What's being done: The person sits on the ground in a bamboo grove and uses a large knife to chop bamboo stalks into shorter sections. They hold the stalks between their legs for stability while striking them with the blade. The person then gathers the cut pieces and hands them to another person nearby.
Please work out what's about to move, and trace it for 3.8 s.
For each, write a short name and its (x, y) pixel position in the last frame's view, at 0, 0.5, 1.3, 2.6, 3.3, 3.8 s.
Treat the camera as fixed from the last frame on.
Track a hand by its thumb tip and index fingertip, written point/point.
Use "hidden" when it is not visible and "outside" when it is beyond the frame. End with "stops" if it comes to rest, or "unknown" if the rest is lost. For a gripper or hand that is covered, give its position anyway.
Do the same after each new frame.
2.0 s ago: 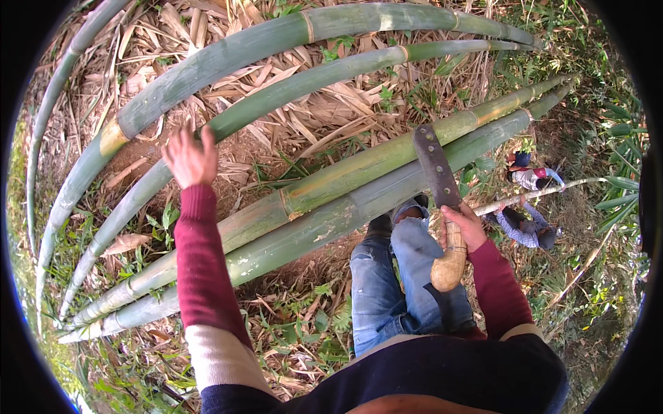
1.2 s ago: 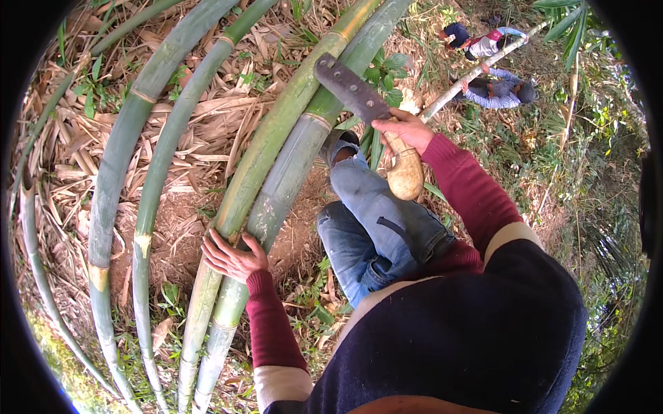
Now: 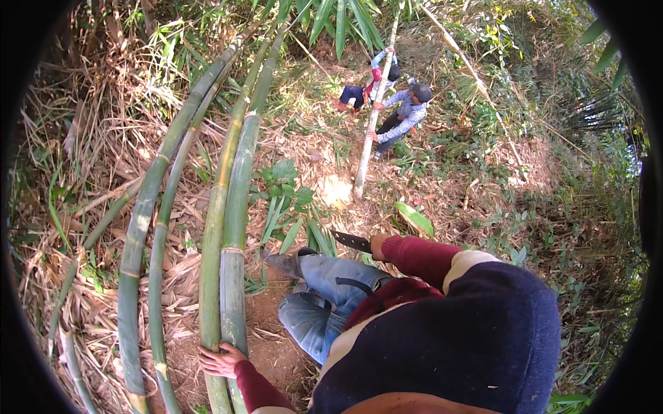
machete with wooden handle: (360, 244) (387, 260) hidden (417, 256) (425, 245) (324, 306)
left hand: (217, 348)/(197, 349) (213, 345)/(195, 346) (282, 332)/(278, 332) (344, 370)/(319, 360) (299, 363)/(283, 362) (291, 368)/(281, 361)
right hand: (373, 256)/(375, 251) (400, 270)/(401, 263) (383, 282)/(381, 276) (444, 253)/(436, 247) (438, 263)/(436, 263) (339, 315)/(336, 305)

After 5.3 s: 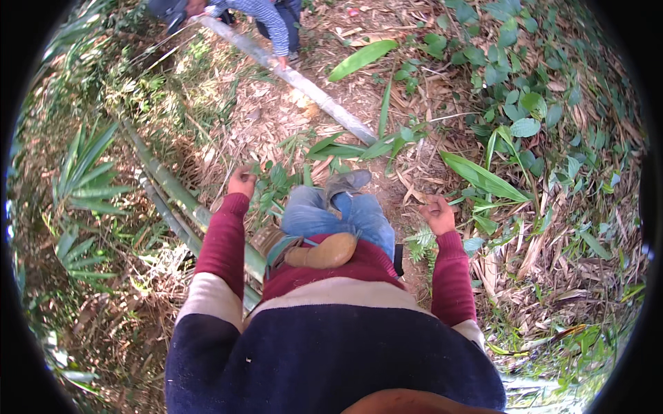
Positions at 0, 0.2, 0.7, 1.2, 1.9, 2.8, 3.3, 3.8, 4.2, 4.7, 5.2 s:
long pale gray bamboo pole: (282, 70) (282, 70) (293, 87) (299, 89) (354, 136) (316, 144) (322, 136) (344, 116) (265, 61) (240, 54) (258, 75)
left hand: (251, 176)/(248, 168) (273, 132)/(266, 126) (279, 84)/(287, 87) (285, 79)/(301, 82) (293, 40)/(310, 42) (262, 95)/(291, 81) (260, 88)/(282, 80) (266, 87)/(293, 76) (306, 88)/(332, 82) (230, 57)/(251, 50) (206, 57)/(222, 48)
right hand: (420, 209)/(428, 199) (397, 182)/(408, 171) (335, 126)/(346, 112) (346, 142)/(358, 124) (383, 182)/(399, 154) (377, 207)/(387, 180) (377, 181)/(383, 165) (418, 166)/(426, 139) (400, 155)/(416, 127) (336, 113)/(346, 91) (324, 117)/(333, 94)

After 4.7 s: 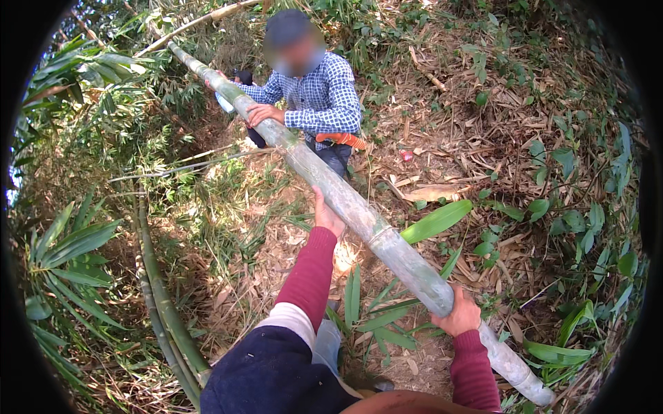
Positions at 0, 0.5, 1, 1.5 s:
long pale gray bamboo pole: (331, 191) (347, 235) (378, 286) (493, 395)
left hand: (313, 189)/(338, 186) (281, 173)/(303, 166) (282, 176)/(303, 170) (453, 323)/(456, 313)
right hand: (435, 316)/(453, 288) (419, 319)/(440, 292) (437, 367)/(457, 339) outside

